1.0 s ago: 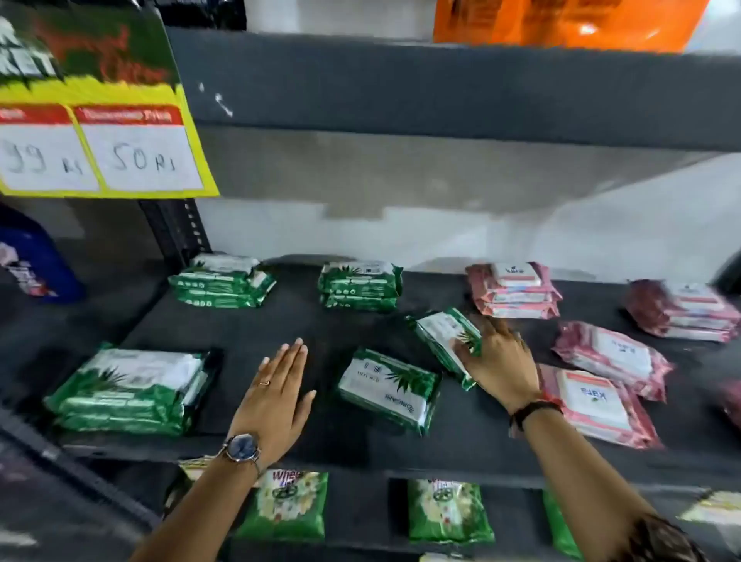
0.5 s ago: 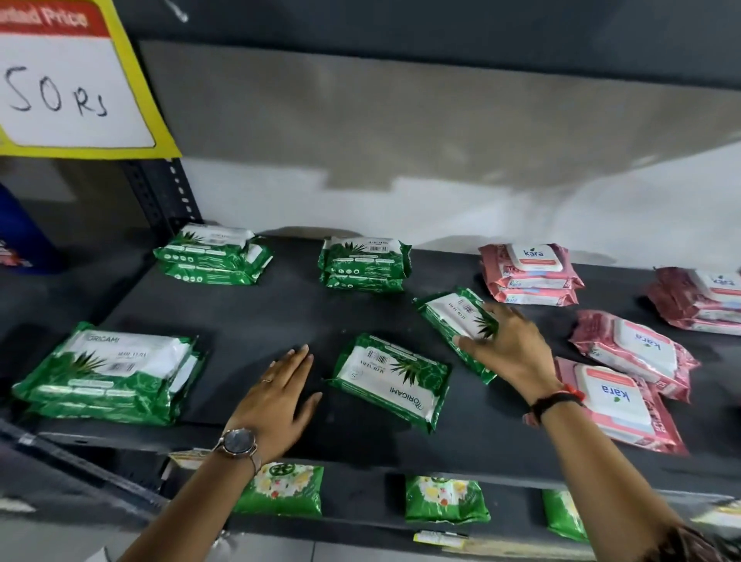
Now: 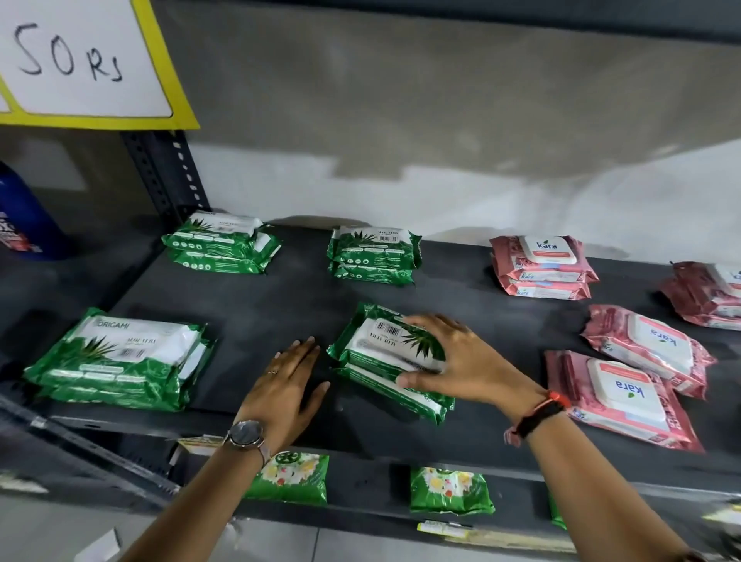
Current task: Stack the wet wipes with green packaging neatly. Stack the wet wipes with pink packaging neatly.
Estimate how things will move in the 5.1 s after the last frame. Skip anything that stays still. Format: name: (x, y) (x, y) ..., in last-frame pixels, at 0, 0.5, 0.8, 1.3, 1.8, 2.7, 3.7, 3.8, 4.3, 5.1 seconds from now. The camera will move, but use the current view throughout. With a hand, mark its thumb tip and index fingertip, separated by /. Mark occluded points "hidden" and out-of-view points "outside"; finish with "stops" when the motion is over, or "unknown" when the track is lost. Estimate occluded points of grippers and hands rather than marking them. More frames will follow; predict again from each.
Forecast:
green wet wipes pack: (396, 345) (397, 354) (407, 355) (404, 348) (401, 352) (387, 363) (381, 363) stops
green wet wipes pack: (388, 385) (391, 385) (409, 399) (412, 380) (403, 388) (385, 401) (367, 400) stops
pink Kara wet wipes pack: (648, 348) (648, 348) (648, 348) (648, 348) (648, 348) (648, 348) (664, 341) (646, 340) (661, 335) (624, 372)
left hand: (332, 372)/(317, 341) (389, 339)/(347, 333) (405, 347)/(368, 342) (365, 332)/(324, 316) (350, 334)/(352, 338) (351, 344)/(351, 336) (524, 388)/(505, 341) (536, 388)/(498, 351) (528, 392)/(490, 371) (584, 401)/(530, 378)
right hand: (394, 377)/(400, 315) (420, 335)/(423, 357) (424, 313)/(433, 300) (443, 318)/(451, 312) (454, 334)/(441, 348) (433, 350)/(425, 352) (632, 347)/(633, 329) (649, 349)/(653, 320) (661, 347)/(666, 296) (648, 339)/(608, 329)

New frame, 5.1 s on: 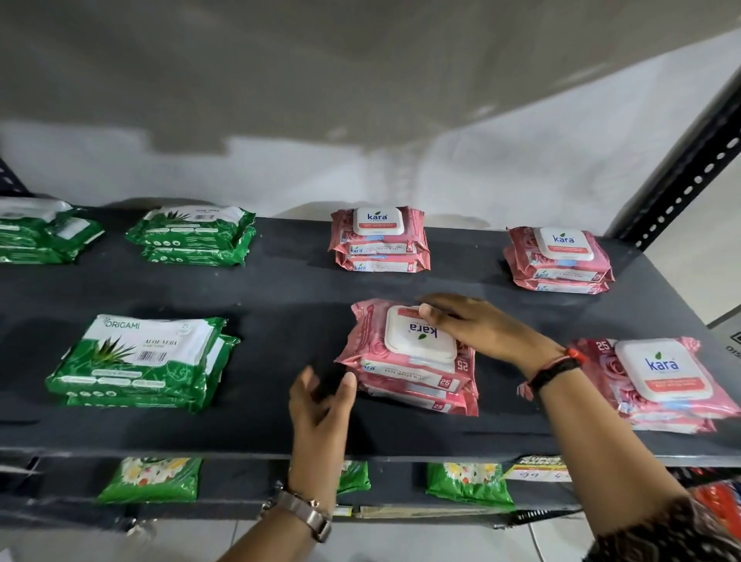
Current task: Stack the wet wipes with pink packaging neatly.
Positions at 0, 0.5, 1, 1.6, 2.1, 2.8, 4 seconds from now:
pink Kara wet wipes pack: (410, 342) (419, 346) (410, 350) (397, 346) (393, 351) (388, 355) (381, 357)
pink Kara wet wipes pack: (411, 388) (424, 401) (399, 397) (401, 389) (391, 395) (386, 400) (370, 401)
left hand: (352, 375)/(319, 356) (374, 333)/(364, 336) (382, 331)/(355, 320) (361, 338)/(352, 338) (357, 334)/(358, 334) (353, 345)/(354, 342) (172, 341)/(188, 292)
right hand: (418, 307)/(409, 299) (449, 307)/(445, 344) (455, 302)/(471, 283) (451, 310)/(442, 316) (443, 334)/(432, 340) (435, 338)/(426, 350) (348, 335)/(361, 304)

